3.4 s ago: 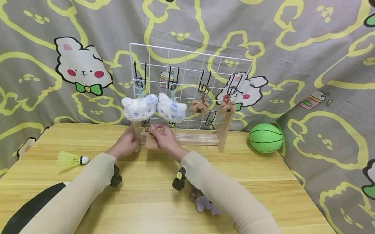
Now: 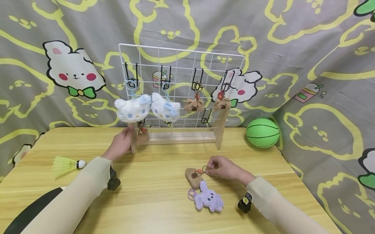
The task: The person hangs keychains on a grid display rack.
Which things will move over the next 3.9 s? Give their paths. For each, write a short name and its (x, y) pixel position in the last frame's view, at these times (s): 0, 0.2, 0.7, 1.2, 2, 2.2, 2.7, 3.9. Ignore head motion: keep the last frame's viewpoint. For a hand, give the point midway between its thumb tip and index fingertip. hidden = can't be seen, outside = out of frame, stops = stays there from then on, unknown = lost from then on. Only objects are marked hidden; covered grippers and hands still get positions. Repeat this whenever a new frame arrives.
brown capybara plush keychain: (194, 177) (194, 176) (194, 171) (192, 166) (171, 147) (167, 145) (164, 145) (170, 142)
right hand: (208, 173) (209, 169) (205, 155) (199, 146) (177, 127) (173, 125) (171, 126) (178, 132)

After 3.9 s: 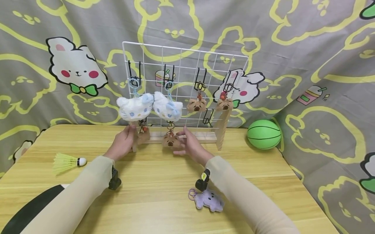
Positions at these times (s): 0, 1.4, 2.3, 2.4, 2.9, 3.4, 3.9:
purple bunny plush keychain: (208, 200) (211, 205) (214, 206) (213, 205) (205, 198) (207, 178) (208, 150)
right hand: (180, 131) (193, 198) (195, 193) (196, 191) (201, 176) (209, 156) (216, 131)

